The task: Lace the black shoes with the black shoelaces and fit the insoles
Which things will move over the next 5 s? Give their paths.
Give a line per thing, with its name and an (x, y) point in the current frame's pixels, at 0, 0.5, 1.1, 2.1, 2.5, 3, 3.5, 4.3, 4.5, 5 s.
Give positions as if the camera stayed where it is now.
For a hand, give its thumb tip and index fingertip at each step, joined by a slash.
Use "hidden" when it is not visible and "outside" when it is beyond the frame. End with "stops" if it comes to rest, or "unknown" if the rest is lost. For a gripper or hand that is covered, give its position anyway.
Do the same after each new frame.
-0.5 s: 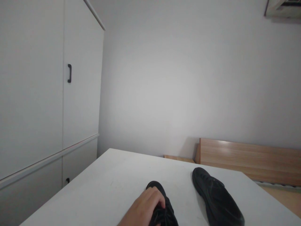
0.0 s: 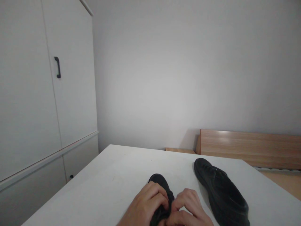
black shoe: (163, 202) (167, 211) (171, 210) stops
black shoelace: (168, 210) (168, 214) (167, 203) (168, 201) (169, 200) (168, 203) (168, 198) (168, 196) (168, 195) (170, 196)
left hand: (167, 221)/(168, 216) (167, 223)/outside (157, 211)/(155, 211) (162, 188)/(152, 188) (165, 193)/(154, 193) (164, 205)/(157, 203) (160, 197)/(157, 198) (156, 202)/(159, 196) (156, 192)/(157, 187) (147, 180)/(151, 187)

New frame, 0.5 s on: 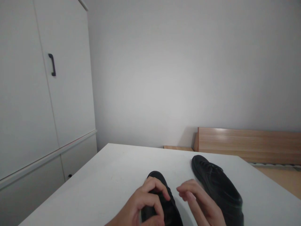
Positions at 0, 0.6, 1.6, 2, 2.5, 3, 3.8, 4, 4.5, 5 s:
black shoelace: (165, 208) (165, 199) (166, 196) (166, 196) (166, 198) (166, 194) (166, 192) (165, 191) (167, 192) (164, 193)
left hand: (163, 217)/outside (155, 207)/(153, 207) (159, 184)/(150, 184) (163, 189)/(151, 190) (161, 201)/(154, 199) (158, 193)/(155, 194) (154, 198)/(157, 193) (154, 188)/(154, 183) (144, 177)/(149, 183) (158, 183)/(153, 193)
right hand: (182, 192)/(176, 195) (174, 193)/(174, 202) (179, 190)/(176, 193) (176, 196)/(176, 193) (172, 194)/(173, 201) (174, 189)/(177, 196) (176, 196)/(176, 190) (179, 196)/(175, 191) (194, 181)/(192, 179) (173, 188)/(173, 194)

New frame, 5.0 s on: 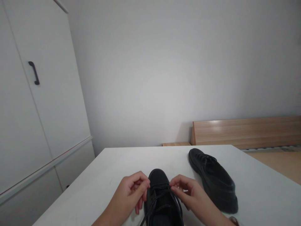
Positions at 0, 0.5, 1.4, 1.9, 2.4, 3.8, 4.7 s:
black shoelace: (161, 190) (161, 188) (165, 186) (163, 184) (164, 184) (161, 177) (161, 197)
left hand: (153, 180)/(150, 191) (152, 190)/(150, 192) (151, 194)/(150, 197) (141, 187)/(140, 189) (138, 175)/(138, 191) (146, 183)/(144, 185) (118, 151)/(116, 162)
right hand: (169, 184)/(170, 189) (171, 183)/(172, 189) (180, 171)/(181, 174) (178, 183)/(180, 185) (197, 162)/(192, 173) (181, 183)/(180, 179) (192, 150)/(193, 155)

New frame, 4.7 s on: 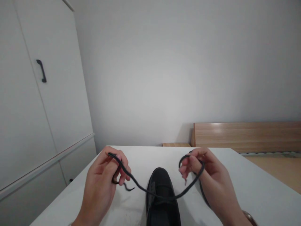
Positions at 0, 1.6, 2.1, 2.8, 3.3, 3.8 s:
black shoe: (162, 201) hidden hidden (162, 211) (154, 208) (145, 204)
black shoelace: (161, 197) outside stops
right hand: (191, 155)/(192, 158) (160, 211)/(158, 218) unknown

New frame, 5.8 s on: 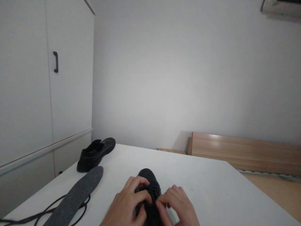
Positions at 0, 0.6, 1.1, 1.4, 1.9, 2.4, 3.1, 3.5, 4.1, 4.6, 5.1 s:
black shoe: (151, 198) (152, 203) (145, 203) stops
black shoelace: (153, 193) (154, 200) (147, 197) (151, 198) (152, 198) (152, 197) (151, 192) (149, 191) (151, 192) (151, 191) (149, 186)
left hand: (139, 209)/(150, 207) (146, 211)/(149, 209) (119, 173)/(137, 207) (146, 190)/(144, 198) (144, 188)/(139, 195) (145, 192)/(142, 196) (131, 170)/(127, 176) (136, 177)/(134, 190) (141, 189)/(142, 192) (143, 190)/(138, 186) (132, 180)/(134, 174)
right hand: (160, 200)/(159, 207) (164, 208)/(162, 211) (175, 193)/(170, 206) (162, 201)/(161, 207) (170, 185)/(171, 193) (160, 195)/(161, 201) (183, 175)/(182, 188) (177, 181)/(173, 192) (161, 185)/(162, 193) (168, 191)/(166, 190) (183, 174)/(184, 174)

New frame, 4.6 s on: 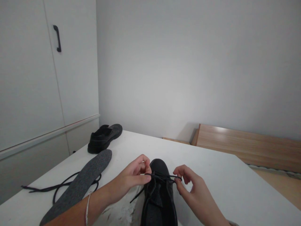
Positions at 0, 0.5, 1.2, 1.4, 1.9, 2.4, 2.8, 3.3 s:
black shoelace: (160, 177) (158, 173) (161, 172) (163, 175) (152, 173) (156, 162) (157, 169) (161, 153)
left hand: (154, 176)/(148, 171) (141, 165)/(143, 160) (129, 148)/(132, 151) (127, 155)/(133, 162) (149, 167)/(150, 169) (152, 151)/(152, 160) (130, 169)/(128, 170) (112, 130)/(117, 133)
right hand: (177, 178)/(175, 177) (194, 164)/(195, 164) (222, 176)/(223, 182) (227, 183)/(221, 192) (185, 173)/(168, 179) (158, 162)/(160, 168) (186, 176)/(186, 175) (212, 146)/(211, 153)

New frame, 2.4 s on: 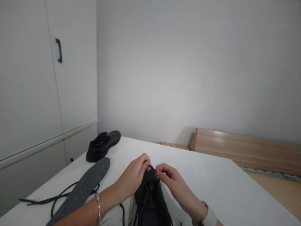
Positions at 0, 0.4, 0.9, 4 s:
black shoelace: (152, 171) (154, 178) (156, 165) (76, 190)
left hand: (149, 160)/(149, 169) (129, 178)/(127, 179) (112, 143)/(116, 145) unknown
right hand: (155, 171)/(157, 177) (182, 184)/(182, 183) (202, 156)/(202, 163) (175, 178)/(172, 185)

